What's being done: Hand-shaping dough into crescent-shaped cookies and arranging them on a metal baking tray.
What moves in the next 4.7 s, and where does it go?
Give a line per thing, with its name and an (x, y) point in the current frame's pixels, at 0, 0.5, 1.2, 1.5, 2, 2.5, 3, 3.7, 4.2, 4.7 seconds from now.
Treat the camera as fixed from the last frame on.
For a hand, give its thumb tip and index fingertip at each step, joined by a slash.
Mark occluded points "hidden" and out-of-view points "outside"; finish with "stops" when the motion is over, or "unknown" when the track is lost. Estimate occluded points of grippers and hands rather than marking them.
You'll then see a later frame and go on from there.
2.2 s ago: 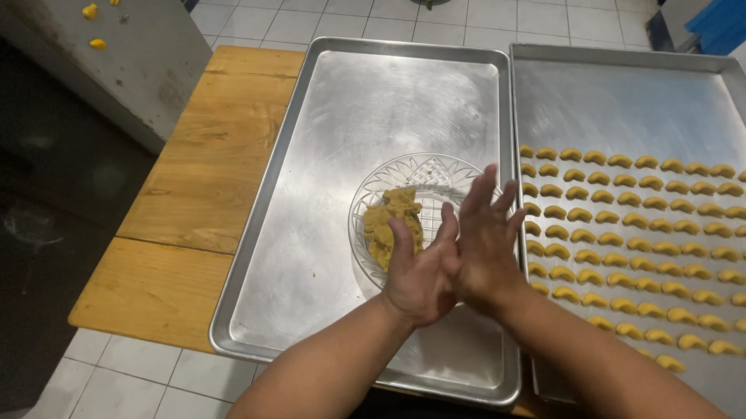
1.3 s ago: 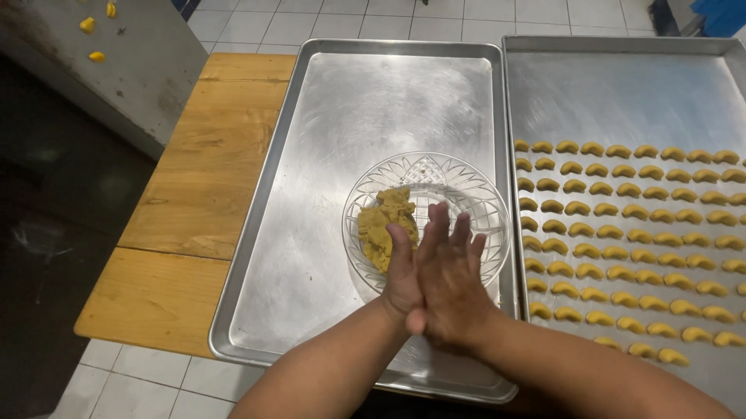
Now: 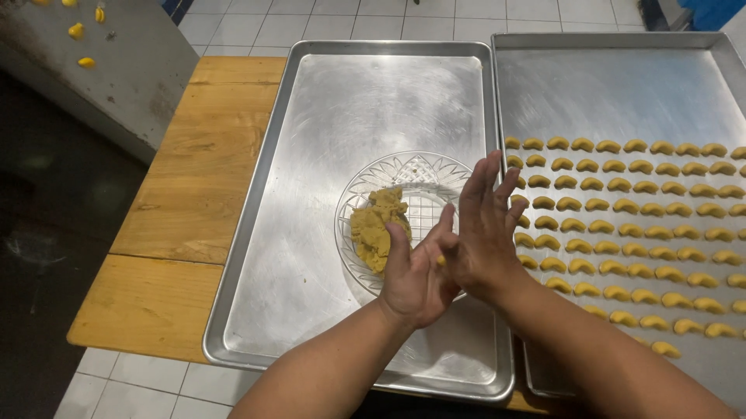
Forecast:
small yellow dough piece: (442, 261) (460, 274) (653, 344) (722, 344) (707, 345) (702, 345) (696, 348) stops
left hand: (375, 225)/(462, 204) (388, 229)/(460, 208) (642, 289)/(634, 265) (671, 296)/(651, 268) (668, 306)/(645, 275) (676, 308)/(645, 277) (662, 309)/(651, 284) (396, 197)/(391, 177) (385, 198)/(365, 177) (387, 196)/(366, 177)
right hand: (438, 240)/(481, 161) (455, 292)/(457, 262) (648, 350)/(638, 336) (708, 348)/(708, 333) (698, 347)/(695, 332) (708, 355)/(701, 343) (705, 345)/(705, 320) (484, 274)/(474, 252) (408, 199)/(381, 188) (410, 211)/(407, 209)

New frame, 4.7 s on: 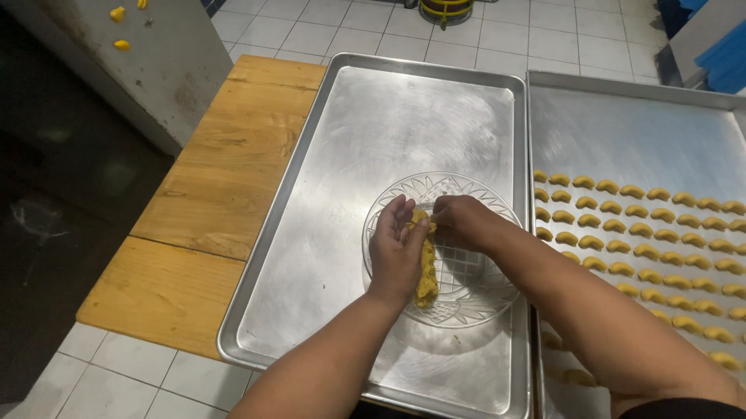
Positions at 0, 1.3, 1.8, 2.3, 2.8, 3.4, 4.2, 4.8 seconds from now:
small yellow dough piece: (432, 225) (457, 281) (442, 270) (450, 295) (458, 316) (511, 317) (523, 309) (498, 311)
left hand: (426, 221)/(404, 199) (467, 248)/(474, 229) (392, 223)/(460, 213) (409, 230)/(495, 232) (427, 246)/(485, 233) (461, 235)/(531, 239) (471, 238)/(562, 236) (453, 243)/(537, 228)
right hand: (434, 235)/(432, 233) (451, 281)/(454, 280) (505, 274)/(488, 268) (405, 318)/(418, 237) (428, 380)/(441, 269) (482, 381)/(517, 263) (497, 308)/(538, 214) (460, 366)/(484, 254)

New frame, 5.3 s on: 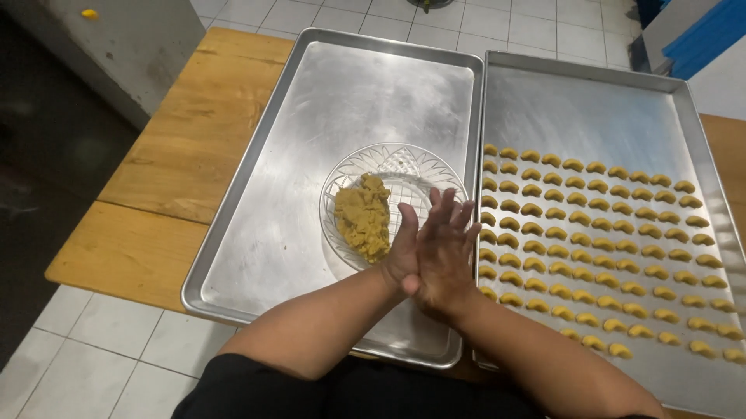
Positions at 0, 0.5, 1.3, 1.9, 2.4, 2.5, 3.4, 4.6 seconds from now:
small yellow dough piece: (429, 261) (434, 264) (443, 247) (484, 288) (578, 335) (590, 338) (652, 347) (649, 346)
left hand: (396, 194)/(475, 170) (400, 206)/(476, 176) (389, 186)/(497, 184) (443, 225)/(483, 207) (590, 291)/(571, 266) (604, 297)/(582, 273) (615, 315)/(606, 294) (573, 275)/(569, 252)
right hand: (399, 291)/(430, 203) (399, 291)/(429, 205) (429, 228)/(489, 162) (487, 292)/(486, 280) (582, 340)/(580, 347) (593, 344)/(589, 341) (657, 350)/(656, 343) (659, 336)/(653, 317)

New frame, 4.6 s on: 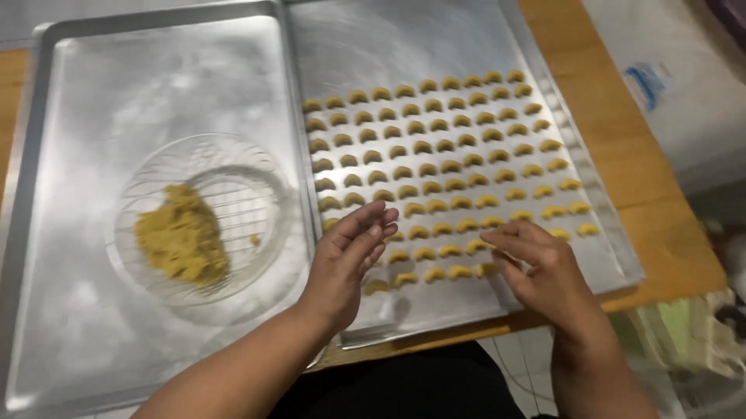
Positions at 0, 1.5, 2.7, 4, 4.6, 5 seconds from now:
small yellow dough piece: hidden (219, 218) (171, 234) (230, 264) (249, 259) (249, 261)
left hand: (378, 232)/(383, 204) (156, 192)/(148, 177) (78, 208)/(160, 161) (130, 219)/(197, 178) (151, 238)/(252, 169) (144, 225)/(258, 166)
right hand: (495, 254)/(483, 239) (220, 225)/(218, 221) (254, 230)/(253, 224) (220, 306)/(221, 199) (231, 252)/(253, 142) (236, 252)/(257, 150)

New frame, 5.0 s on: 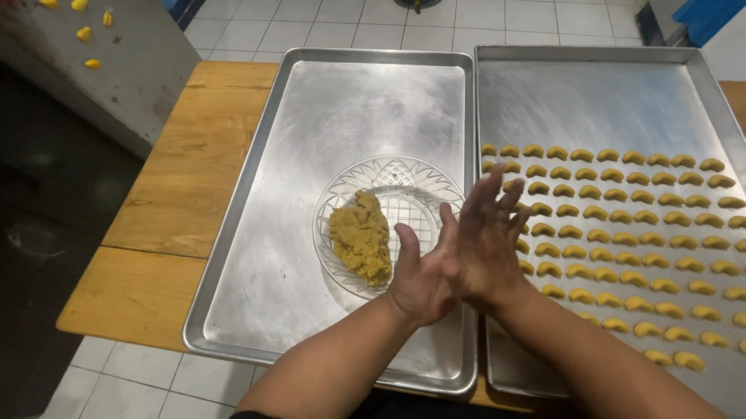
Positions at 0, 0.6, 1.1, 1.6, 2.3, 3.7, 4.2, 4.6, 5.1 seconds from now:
small yellow dough piece: (452, 275) (457, 288) (450, 293) (450, 289) (445, 283) (453, 282) (442, 279) (446, 278) (484, 294)
left hand: (389, 221)/(478, 194) (401, 228)/(495, 219) (406, 244)/(487, 217) (400, 229)/(483, 192) (395, 231)/(478, 194) (396, 232)/(465, 206) (377, 224)/(452, 205) (392, 229)/(447, 202) (486, 248)/(495, 229)
right hand: (438, 263)/(479, 180) (441, 233)/(470, 194) (437, 327)/(472, 219) (429, 325)/(457, 211) (426, 300)/(461, 206) (449, 259)/(487, 179) (462, 253)/(461, 210) (451, 288)/(447, 273) (488, 302)/(481, 295)

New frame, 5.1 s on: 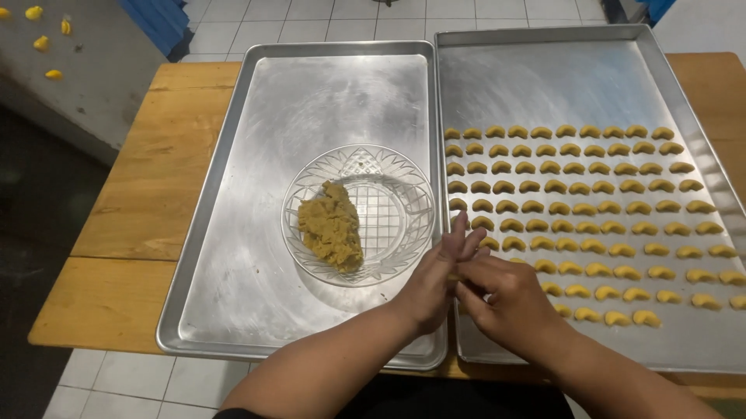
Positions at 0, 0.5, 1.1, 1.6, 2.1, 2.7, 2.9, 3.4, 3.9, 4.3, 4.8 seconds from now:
small yellow dough piece: (453, 278) (493, 294) (692, 315) (669, 319) (670, 321) hidden hidden hidden hidden hidden hidden
small yellow dough piece: hidden hidden hidden hidden hidden hidden hidden hidden hidden (370, 225) (345, 240)
left hand: (448, 232)/(462, 213) (484, 246)/(506, 238) (634, 287)/(622, 273) (645, 310)/(639, 291) (645, 316)/(642, 292) (540, 267)/(541, 244) (422, 218)/(419, 197) (341, 195)/(334, 177) (344, 196)/(337, 180) (336, 194)/(329, 179) (331, 193)/(353, 185)
right hand: (458, 285)/(451, 279) (502, 300)/(495, 286) (695, 321)/(696, 303) (673, 324)/(671, 310) (676, 332)/(677, 310) (614, 315)/(609, 290) (521, 295)/(512, 271) (365, 231)/(350, 216) (355, 225)/(360, 224) (376, 230)/(373, 222) (368, 253)/(334, 247)

